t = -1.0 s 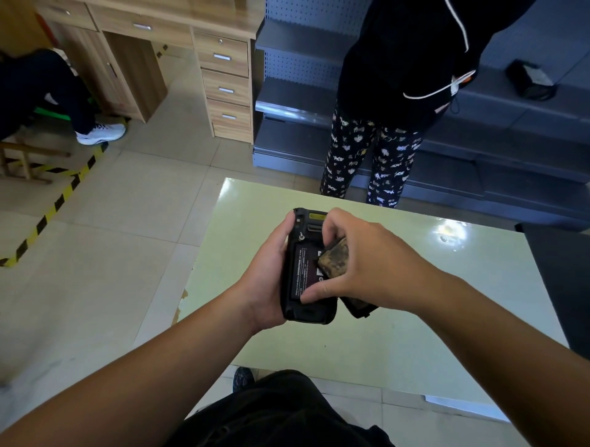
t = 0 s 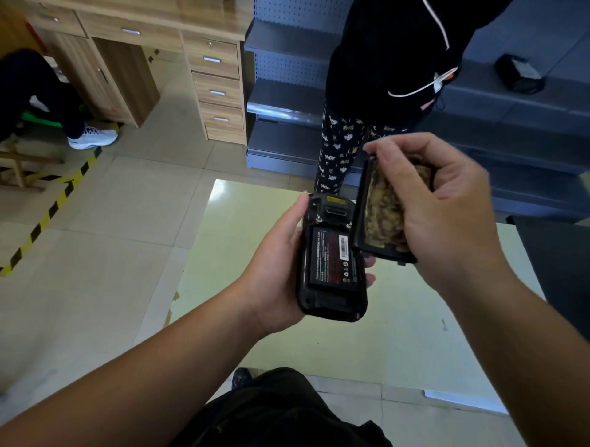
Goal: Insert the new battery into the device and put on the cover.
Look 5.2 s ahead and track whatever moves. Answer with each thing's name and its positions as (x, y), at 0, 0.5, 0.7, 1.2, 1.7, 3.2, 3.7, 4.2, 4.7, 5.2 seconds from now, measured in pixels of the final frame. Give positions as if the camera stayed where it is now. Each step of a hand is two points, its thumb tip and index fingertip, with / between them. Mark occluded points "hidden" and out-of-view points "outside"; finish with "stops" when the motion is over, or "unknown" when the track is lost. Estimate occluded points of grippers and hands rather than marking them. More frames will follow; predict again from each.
black handheld device: (333, 258) (338, 254) (336, 256) (318, 258) (323, 259) (307, 251) (310, 247) (312, 242) (304, 245) (297, 239)
mottled brown battery cover: (392, 208) (434, 263) (415, 275) (370, 280) (387, 254) (319, 260) (309, 253) (312, 255) (303, 258) (298, 247)
black labeled battery: (334, 258) (339, 251) (336, 253) (318, 257) (323, 259) hidden hidden hidden hidden hidden
left hand: (319, 196)/(369, 231) (302, 184)/(369, 221) (303, 187)/(365, 228) (298, 200)/(345, 226) (305, 200)/(349, 224) (297, 196)/(340, 215) (308, 191)/(346, 215) (312, 217)/(325, 204) (303, 220)/(317, 210) (284, 202)/(305, 209)
right hand: (382, 152)/(370, 162) (363, 255)/(381, 237) (347, 306)/(373, 260) (316, 297)/(347, 270) (330, 211)/(356, 224) (311, 221)/(328, 206) (316, 197)/(340, 178) (329, 215)/(315, 208) (322, 218)/(311, 210) (321, 201)/(304, 221)

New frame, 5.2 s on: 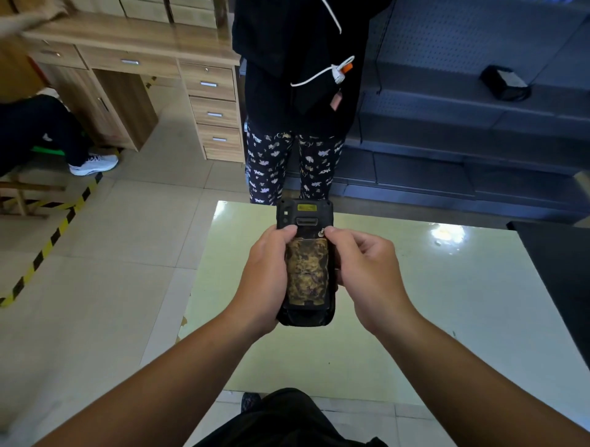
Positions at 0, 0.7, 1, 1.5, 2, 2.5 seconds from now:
black handheld device: (306, 263) (299, 272) (300, 276) (297, 281) (296, 292) (297, 309)
mottled brown battery cover: (307, 271) (300, 282) (301, 285) (299, 289) (294, 294) (295, 311)
left hand: (292, 228)/(312, 233) (283, 242)/(307, 249) (283, 245)/(307, 248) (280, 242)/(310, 254) (268, 250)/(305, 267) (228, 295)/(242, 308)
right hand: (328, 225)/(312, 244) (330, 265)/(303, 261) (336, 268)/(316, 275) (307, 259)/(329, 221) (275, 288)/(294, 255) (284, 309)/(298, 281)

